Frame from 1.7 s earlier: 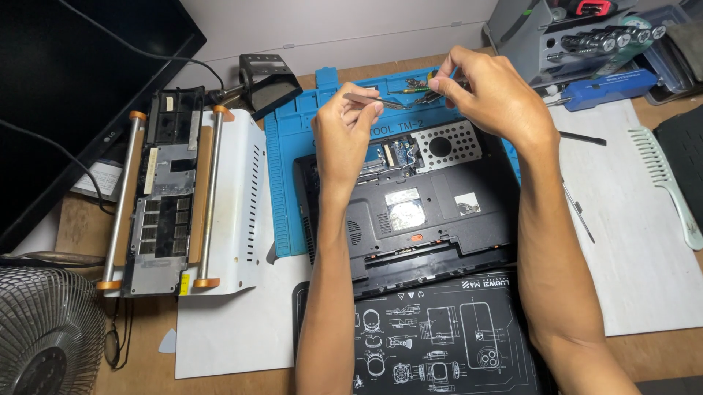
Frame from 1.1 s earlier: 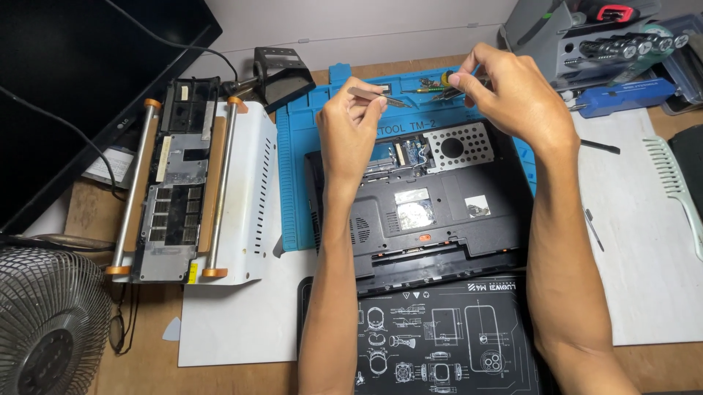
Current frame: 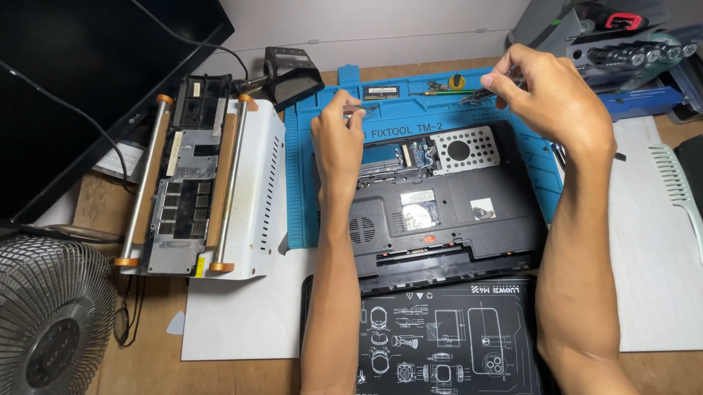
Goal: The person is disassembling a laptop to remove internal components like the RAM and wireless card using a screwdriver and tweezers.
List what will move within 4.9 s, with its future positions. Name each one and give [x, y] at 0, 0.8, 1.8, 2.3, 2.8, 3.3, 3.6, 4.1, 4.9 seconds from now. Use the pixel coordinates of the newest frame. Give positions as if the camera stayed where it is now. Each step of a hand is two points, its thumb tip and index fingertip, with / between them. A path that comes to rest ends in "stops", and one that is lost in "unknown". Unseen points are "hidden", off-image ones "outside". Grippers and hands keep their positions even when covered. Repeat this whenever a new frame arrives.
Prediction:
precision screwdriver: [497, 90] [532, 106] [556, 132] [551, 135] [554, 134] [554, 135] [552, 134] [552, 135] [547, 139]
left hand: [361, 110]/[360, 109] [368, 107]/[367, 107] [371, 107]/[370, 106] [375, 109]/[373, 107] stops
right hand: [486, 79]/[499, 91] [524, 116]/[518, 122] [536, 139]/[551, 142] [530, 131]/[554, 145] [532, 144]/[549, 143] [539, 149]/[543, 134] [540, 143]/[544, 137] [528, 130]/[551, 138] [538, 126]/[550, 134]

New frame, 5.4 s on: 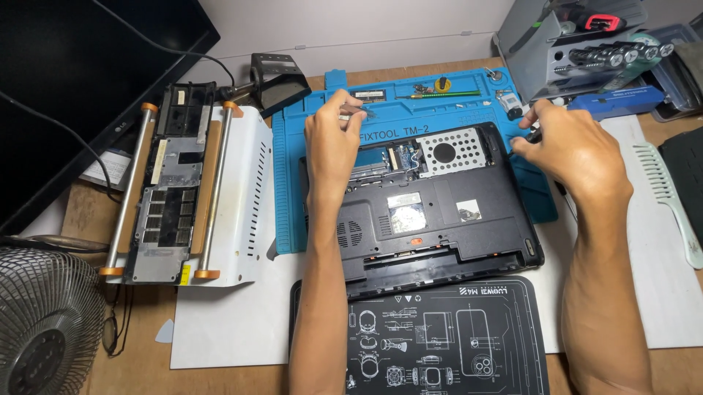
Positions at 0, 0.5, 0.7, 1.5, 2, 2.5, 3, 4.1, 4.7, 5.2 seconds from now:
right hand: [522, 143]/[529, 132] [529, 131]/[535, 139] [509, 128]/[536, 128] [525, 128]/[535, 134] [535, 134]/[535, 140] [529, 139]/[531, 137] [521, 143]/[529, 133] [523, 142]/[528, 133] [520, 123]/[539, 130] [526, 137]/[531, 133]

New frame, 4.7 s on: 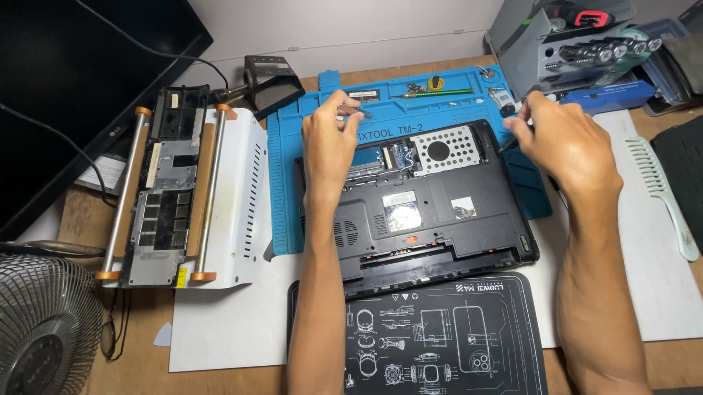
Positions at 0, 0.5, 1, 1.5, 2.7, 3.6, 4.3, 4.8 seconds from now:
metal tweezers: [350, 111] [349, 110] [349, 110] [349, 110] [351, 111] [371, 111] [428, 119] [426, 118]
precision screwdriver: [525, 132] [526, 130] [526, 130] [526, 130] [525, 130] [527, 130] [512, 110] [505, 113]
left hand: [361, 113]/[358, 112] [359, 114]/[357, 111] [360, 114]/[356, 111] [359, 113]/[356, 112] [363, 115]/[359, 111] [383, 114]/[380, 110] [433, 123]/[433, 121] [429, 121]/[430, 118]
right hand: [512, 120]/[530, 127] [518, 134]/[523, 130] [508, 128]/[527, 125] [523, 127]/[526, 132] [515, 134]/[523, 126] [515, 132]/[522, 131] [501, 112]/[508, 111] [492, 112]/[496, 114]

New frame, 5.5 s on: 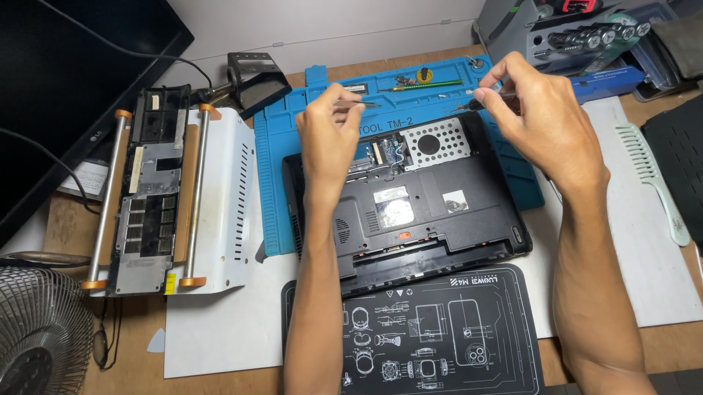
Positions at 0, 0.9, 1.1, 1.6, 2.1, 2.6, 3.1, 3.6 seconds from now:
metal tweezers: [354, 104] [322, 109] [322, 107] [355, 64] [417, 138] [421, 140] [423, 140] [431, 144]
precision screwdriver: [494, 100] [490, 103] [493, 104] [487, 109] [483, 102] [484, 129] [491, 118] [482, 124]
left hand: [362, 105]/[362, 105] [327, 110]/[330, 111] [327, 108]/[329, 109] [360, 81]/[372, 81] [375, 159]/[396, 161] [381, 153]/[398, 160] [382, 154]/[401, 159] [399, 151]/[410, 160]
right hand: [482, 92]/[491, 96] [478, 97]/[486, 104] [475, 105]/[485, 107] [463, 120]/[472, 116] [481, 102]/[504, 119] [473, 139]/[474, 140] [466, 126]/[493, 113] [451, 138]/[498, 141]

